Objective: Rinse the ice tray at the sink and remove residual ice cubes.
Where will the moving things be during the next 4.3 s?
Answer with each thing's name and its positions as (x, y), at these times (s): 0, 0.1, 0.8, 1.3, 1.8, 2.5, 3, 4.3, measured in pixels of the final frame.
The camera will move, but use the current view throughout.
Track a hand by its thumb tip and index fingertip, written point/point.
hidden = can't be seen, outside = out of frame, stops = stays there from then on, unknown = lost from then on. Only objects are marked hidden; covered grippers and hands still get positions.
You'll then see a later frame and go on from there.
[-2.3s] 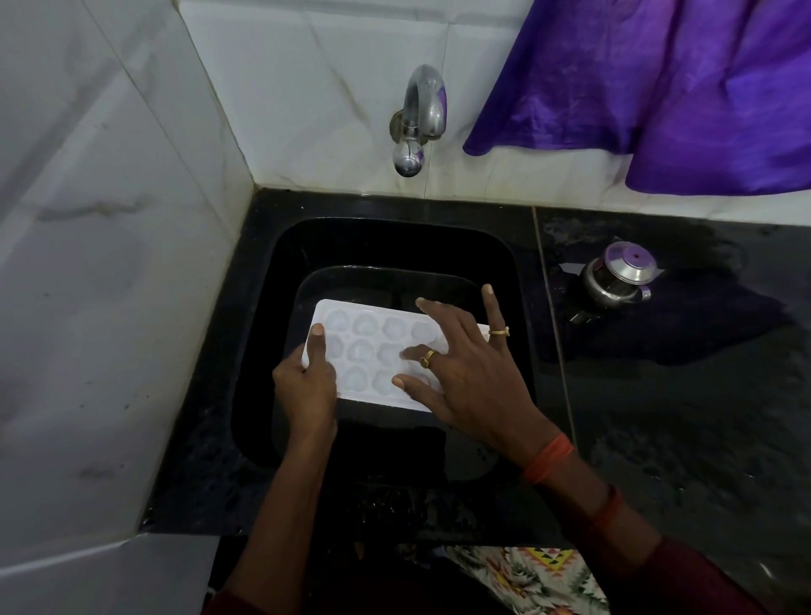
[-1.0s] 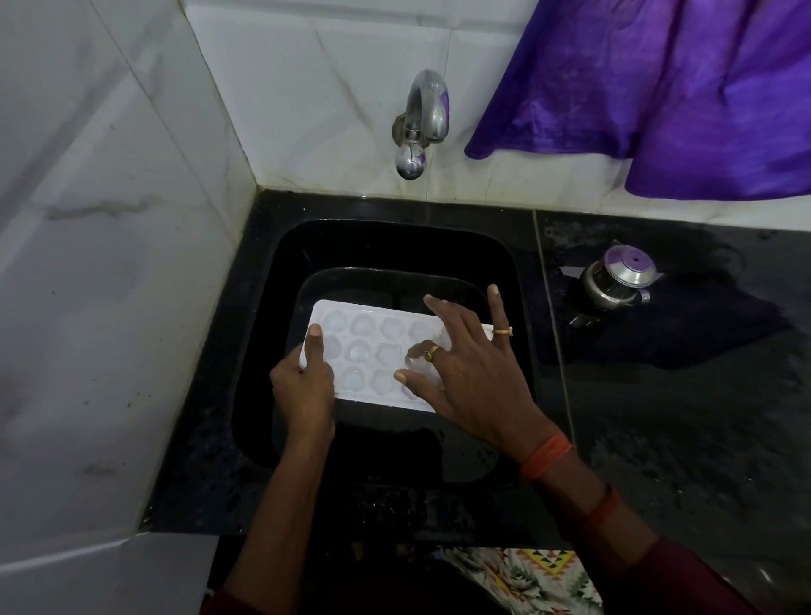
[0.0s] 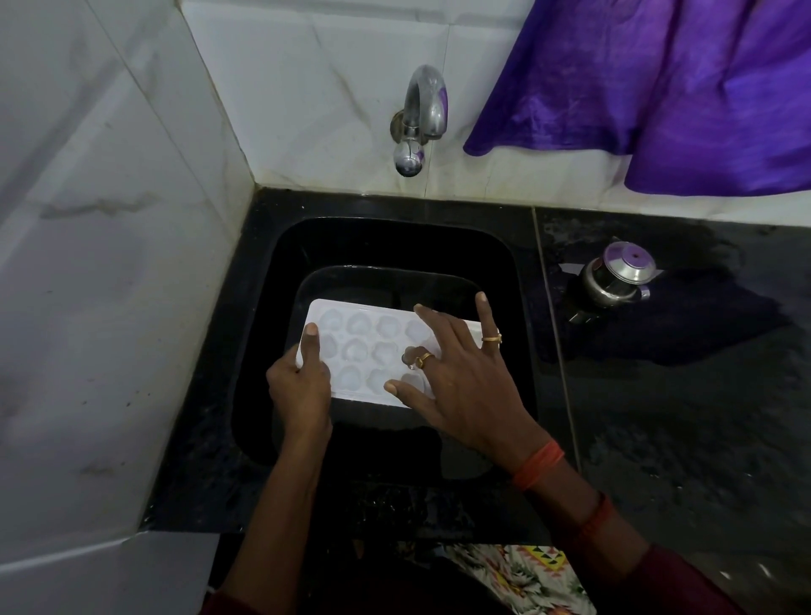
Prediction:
left hand: (313, 326)/(326, 357) (312, 327)/(325, 356) (306, 322)/(323, 347) (305, 320)/(320, 348) (310, 320)/(327, 347) (317, 320)/(330, 353) (322, 319)/(337, 351) (315, 320)/(336, 339)
right hand: (391, 376)/(417, 358) (390, 377)/(415, 359) (389, 375)/(410, 353) (391, 389)/(407, 351) (395, 392)/(413, 357) (400, 395)/(426, 363) (406, 396)/(434, 357) (409, 394)/(420, 366)

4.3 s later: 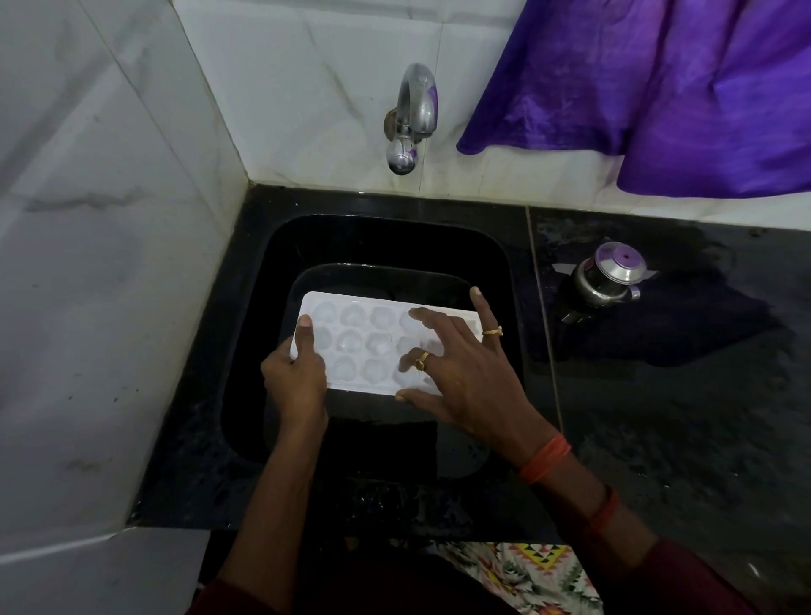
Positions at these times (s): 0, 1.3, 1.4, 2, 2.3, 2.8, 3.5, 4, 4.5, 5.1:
left hand: (304, 316)/(326, 336) (310, 321)/(329, 349) (310, 320)/(328, 349) (309, 318)/(327, 347) (307, 317)/(326, 350) (306, 318)/(320, 355) (307, 318)/(323, 350) (305, 316)/(323, 345) (304, 316)/(319, 350) (309, 312)/(327, 341)
right hand: (397, 392)/(409, 364) (405, 397)/(413, 387) (405, 396)/(413, 387) (404, 392)/(416, 380) (401, 395)/(414, 379) (401, 398)/(413, 377) (398, 396)/(419, 386) (393, 393)/(411, 385) stops

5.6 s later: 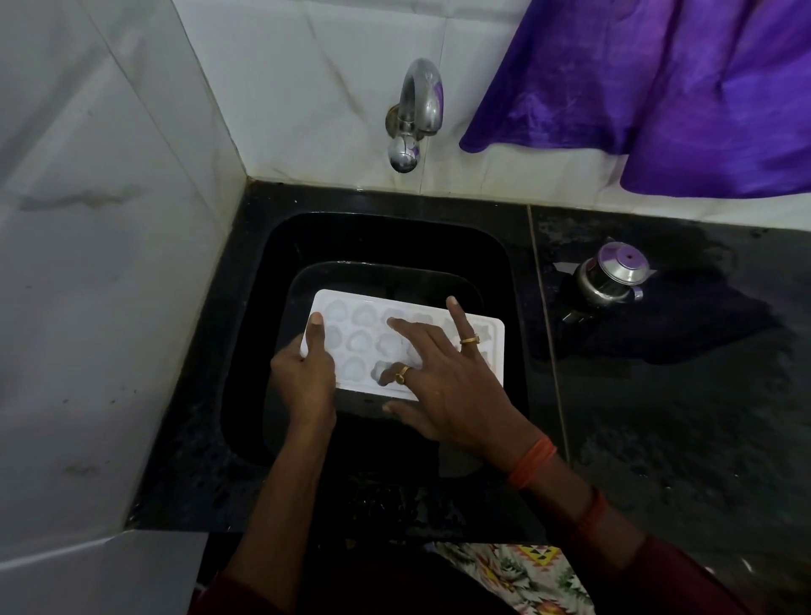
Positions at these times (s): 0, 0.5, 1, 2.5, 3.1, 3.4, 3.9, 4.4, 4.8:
right hand: (384, 403)/(393, 375) (386, 396)/(392, 378) (387, 397)/(392, 382) (377, 360)/(396, 342) (389, 355)/(397, 352) stops

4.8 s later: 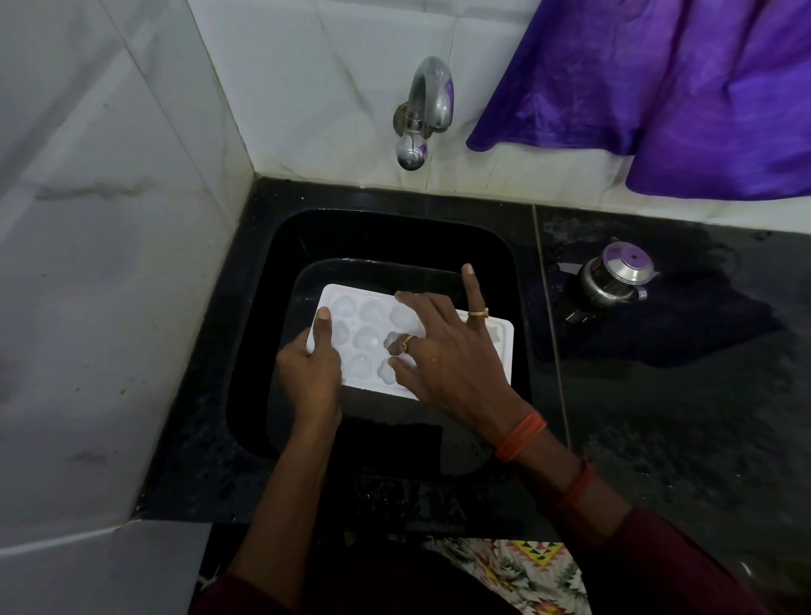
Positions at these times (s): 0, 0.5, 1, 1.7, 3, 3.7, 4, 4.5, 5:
white plastic ice tray: (411, 346) (413, 351) (415, 356) (419, 360) (423, 365) (423, 366) (420, 365) stops
left hand: (322, 308)/(340, 343) (325, 313)/(341, 347) (328, 317)/(344, 355) (332, 320)/(350, 349) (336, 323)/(353, 358) (335, 325)/(354, 357) (332, 325)/(353, 349) (333, 325)/(354, 349) (330, 322)/(348, 344)
right hand: (398, 347)/(406, 349) (393, 365)/(412, 325) (393, 367)/(410, 334) (397, 374)/(417, 340) (391, 367)/(416, 330) (383, 338)/(398, 323) (373, 344)/(393, 329) (361, 341)/(386, 326) (365, 343)/(385, 326)

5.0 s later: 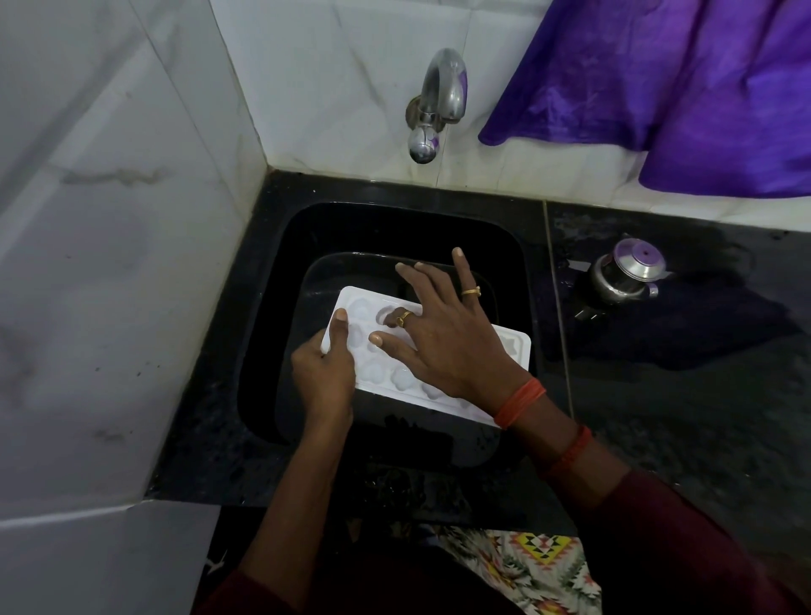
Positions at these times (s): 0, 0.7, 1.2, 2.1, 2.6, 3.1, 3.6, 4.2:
white plastic ice tray: (424, 355) (425, 350) (427, 354) (423, 346) (421, 344) (417, 332) (427, 333) (434, 337)
right hand: (374, 331)/(394, 316) (370, 354)/(389, 334) (368, 354)/(392, 332) (357, 366)/(382, 335) (359, 369)/(373, 363) (362, 382)/(388, 354) (371, 374)/(366, 354) (366, 366)/(382, 363)

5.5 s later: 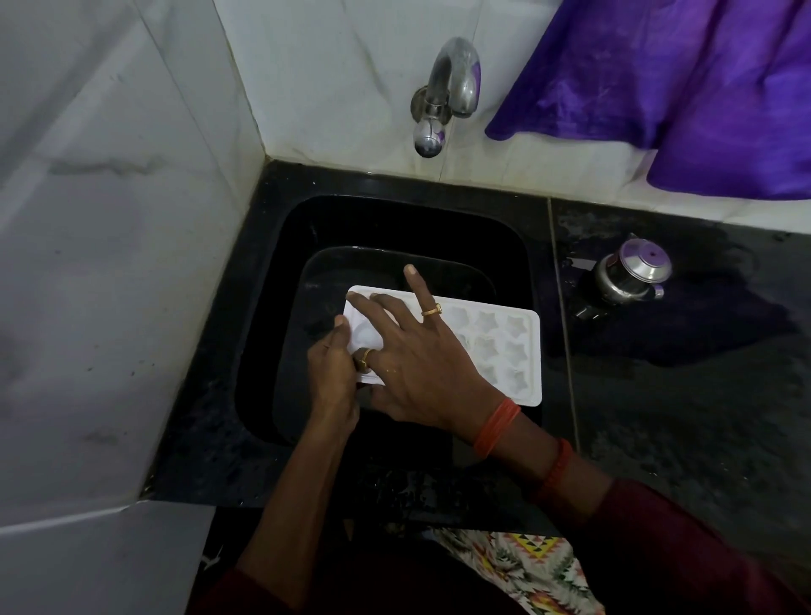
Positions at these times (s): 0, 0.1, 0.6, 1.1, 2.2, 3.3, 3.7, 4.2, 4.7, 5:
white plastic ice tray: (441, 344) (442, 344) (441, 346) (442, 350) (449, 359) (446, 357) (445, 356) (416, 334) (424, 328) (411, 321)
left hand: (341, 316)/(369, 325) (342, 316)/(370, 327) (341, 317)/(365, 326) (341, 317)/(367, 328) (349, 320)/(376, 335) (348, 315)/(373, 330) (348, 314)/(374, 330) (317, 313)/(344, 321) (332, 302)/(357, 310) (319, 302)/(344, 308)
right hand: (358, 376)/(374, 362) (358, 377)/(377, 360) (369, 366)/(383, 331) (375, 348)/(383, 341) (374, 352)/(382, 347) (372, 325)/(385, 314) (371, 331)/(390, 312) (389, 332)/(394, 284) (349, 342)/(340, 299) (391, 331)/(388, 288)

